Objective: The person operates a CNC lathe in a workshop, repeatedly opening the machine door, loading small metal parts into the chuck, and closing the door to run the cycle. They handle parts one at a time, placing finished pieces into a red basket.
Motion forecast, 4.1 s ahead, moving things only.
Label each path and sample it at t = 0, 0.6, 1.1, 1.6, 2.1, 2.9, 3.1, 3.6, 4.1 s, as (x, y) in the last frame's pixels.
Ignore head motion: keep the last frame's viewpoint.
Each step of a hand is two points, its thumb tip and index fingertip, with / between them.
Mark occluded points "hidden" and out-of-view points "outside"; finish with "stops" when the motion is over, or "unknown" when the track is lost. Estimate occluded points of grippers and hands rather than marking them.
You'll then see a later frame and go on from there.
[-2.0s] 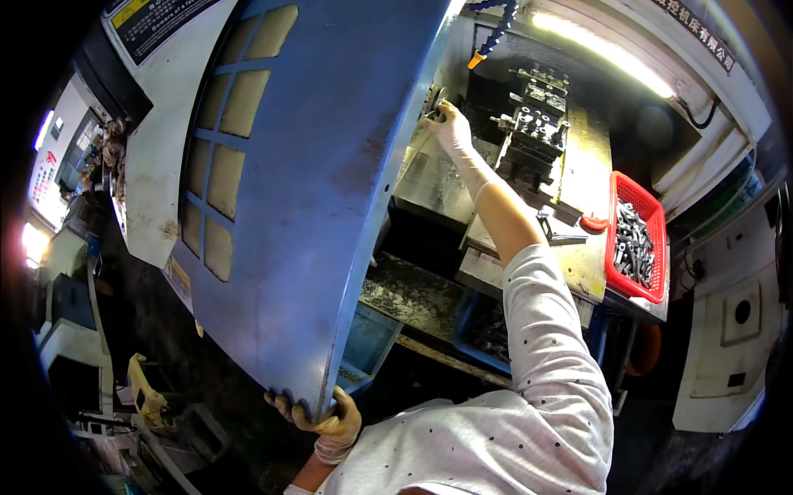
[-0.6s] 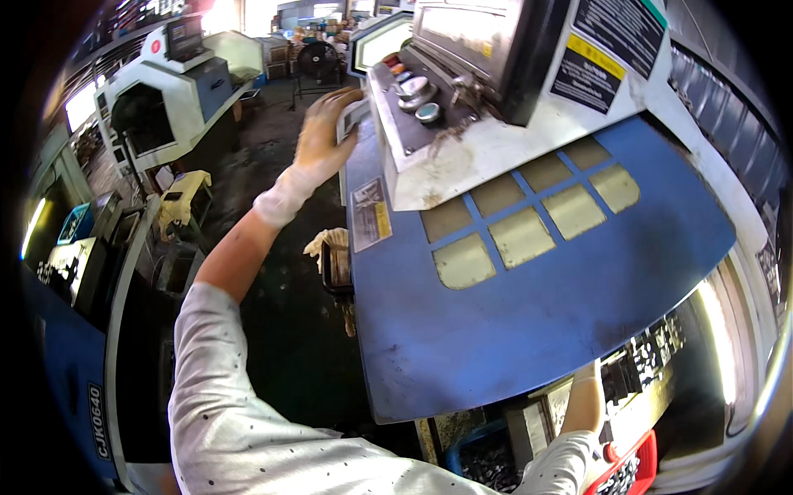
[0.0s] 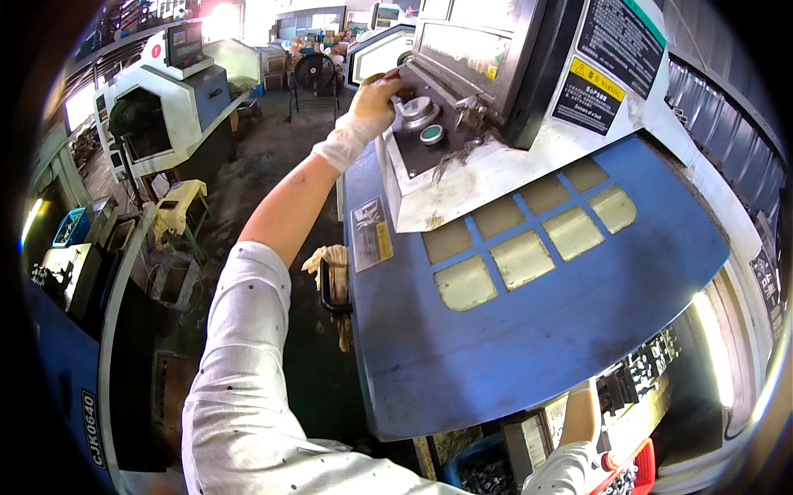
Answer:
left hand: (384, 97)/(413, 80) (456, 184)/(448, 126) (234, 455)/(227, 446) (191, 340)/(192, 336) (232, 208)/(234, 207) (256, 144)/(255, 146) (302, 94)/(302, 94) (346, 63)/(343, 54) (348, 64)/(345, 56)
right hand: (596, 340)/(607, 335) (586, 301)/(592, 298) (395, 473)/(400, 464) (354, 321)/(372, 321) (339, 285)/(341, 289) (325, 141)/(327, 144) (348, 135)/(350, 138) (379, 69)/(381, 70) (429, 72)/(428, 75)

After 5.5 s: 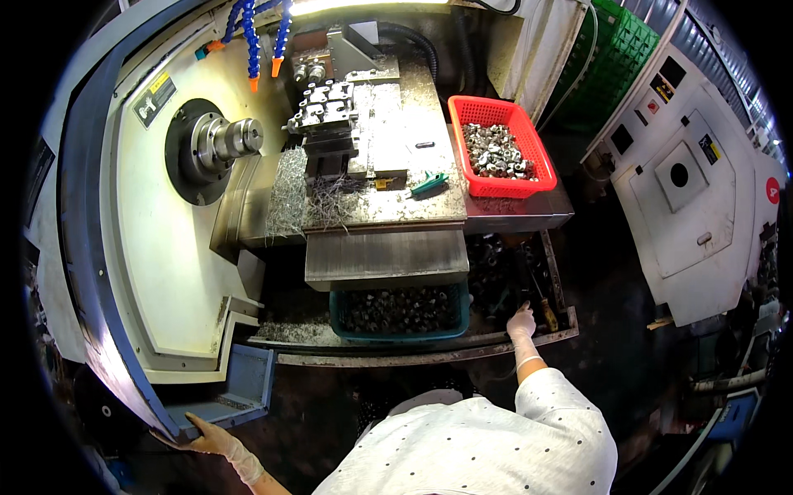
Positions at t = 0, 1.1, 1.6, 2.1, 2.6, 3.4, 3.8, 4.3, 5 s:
air blow gun with hose: (523, 301) (256, 173) (260, 173) (303, 172) (531, 301) hidden hidden hidden hidden
small round metal part: hidden hidden hidden hidden hidden (387, 321) (248, 143) (259, 126) hidden
left hand: (180, 413)/(155, 431) (202, 410)/(169, 431) (201, 413)/(165, 429) (194, 415)/(160, 431) (187, 410)/(152, 427) (196, 422)/(161, 438) (199, 420)/(165, 434) (218, 420)/(185, 435) unknown
right hand: (511, 316)/(529, 301) (261, 170)/(252, 190) (265, 166)/(256, 187) (310, 166)/(303, 186) (525, 296)/(537, 294) (393, 312)/(387, 314) (256, 143)/(256, 137) (252, 139)/(277, 119) (262, 129)/(274, 121)

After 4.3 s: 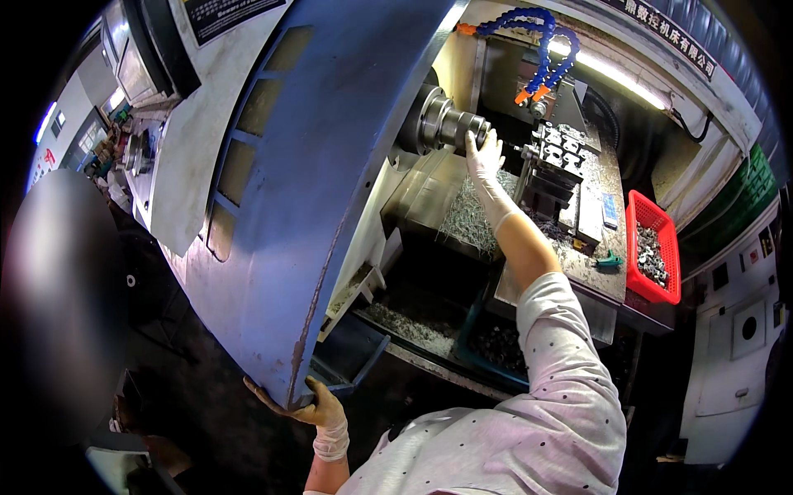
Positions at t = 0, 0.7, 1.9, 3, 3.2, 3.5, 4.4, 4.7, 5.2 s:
left hand: (306, 382)/(260, 384) (114, 181)/(107, 149) (325, 482)/(309, 480) unknown
right hand: (464, 136)/(491, 130) (476, 132)/(492, 132) (401, 401)/(396, 391) outside unknown

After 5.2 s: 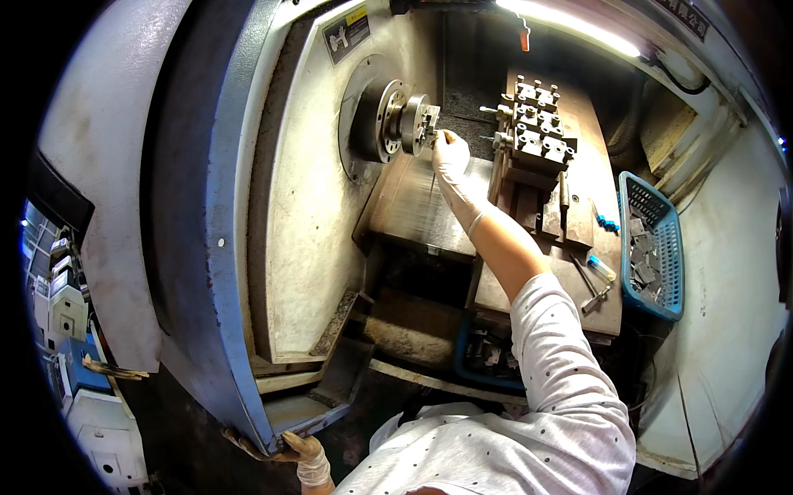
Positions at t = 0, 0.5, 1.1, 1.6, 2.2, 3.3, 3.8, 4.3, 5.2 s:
L-shaped hex key: (435, 167) (439, 148) (409, 144) (446, 152) (422, 158) (427, 141) (443, 148) (433, 167) (436, 155)
left hand: (293, 422)/(278, 431) (283, 432)/(256, 434) (286, 430)/(266, 431) (299, 427)/(281, 438) (290, 426)/(278, 429) (300, 430)/(283, 436) (296, 433)/(277, 435) (280, 432)/(253, 430) (404, 135)/(394, 111)
right hand: (439, 130)/(438, 130) (428, 153)/(423, 155) (409, 148)/(404, 152) (430, 175)/(431, 177) (425, 146)/(420, 150) (432, 151)/(425, 157) (439, 158)/(438, 165) (447, 127)/(422, 144) (409, 136)/(421, 126)

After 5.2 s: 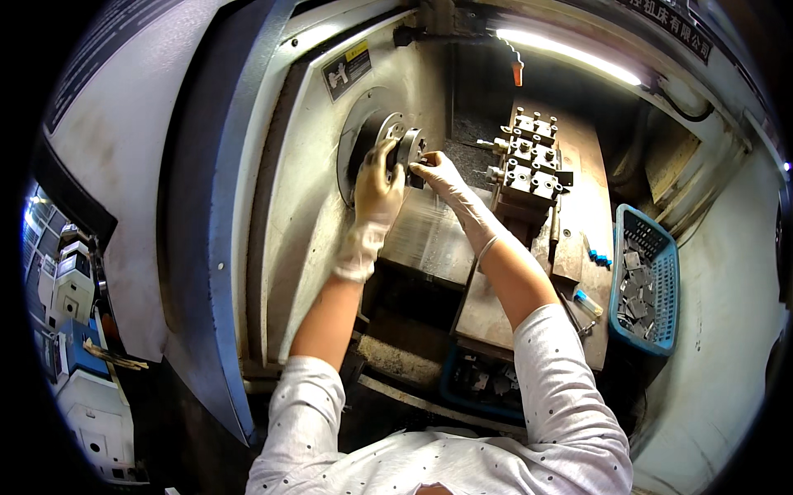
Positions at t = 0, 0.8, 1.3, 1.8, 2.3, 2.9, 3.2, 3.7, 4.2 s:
flat metal plate: (420, 148) (422, 149) (417, 140) (453, 148) (656, 309) hidden hidden hidden hidden
flat metal plate: hidden hidden hidden hidden hidden hidden hidden (490, 397) (451, 392)
left hand: (401, 168)/(393, 144) (408, 178)/(413, 139) (409, 148)/(413, 129) (385, 254)/(379, 241) (497, 388)/(501, 376) (495, 367)/(497, 358) (494, 371)/(498, 365) (487, 390)/(489, 382) (437, 388)/(450, 372)
right hand: (410, 166)/(423, 155) (431, 140)/(420, 153) (409, 153)/(420, 133) (433, 149)/(447, 143) (650, 309)/(660, 300) (601, 418)/(600, 413) (548, 404)/(548, 392) (521, 411)/(521, 403) (464, 389)/(455, 395)

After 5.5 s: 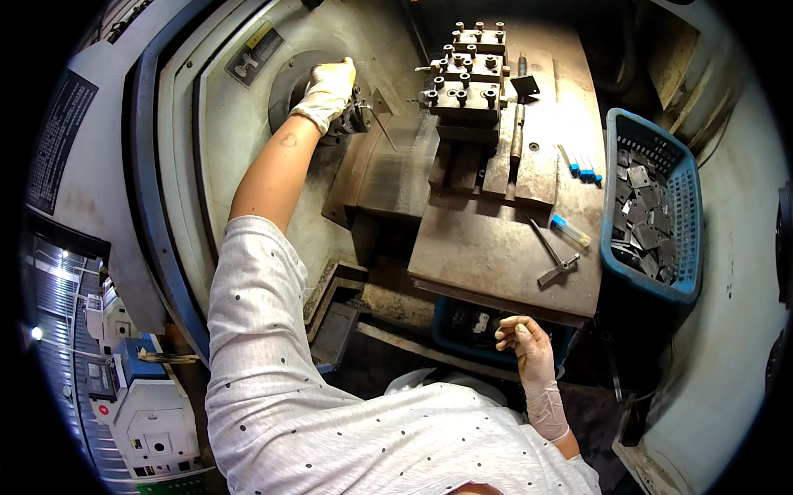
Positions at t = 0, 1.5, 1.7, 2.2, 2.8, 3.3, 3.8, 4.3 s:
L-shaped hex key: (382, 127) (383, 116) (368, 123) (386, 125) (359, 137) (357, 135) (342, 123) (305, 82)
left hand: (344, 75)/(341, 64) (366, 113)/(332, 86) (364, 114)/(329, 86) (370, 113)/(337, 89) (363, 110)/(333, 87) (365, 76)/(368, 70) (357, 92)/(354, 73) (356, 94)/(356, 81)
right hand: (520, 325)/(504, 324) (387, 122)/(390, 122) (372, 132)/(385, 119) (399, 114)/(408, 107) (368, 172)/(384, 143) (373, 181)/(368, 172) (346, 178)/(358, 166) (323, 40)/(335, 67)

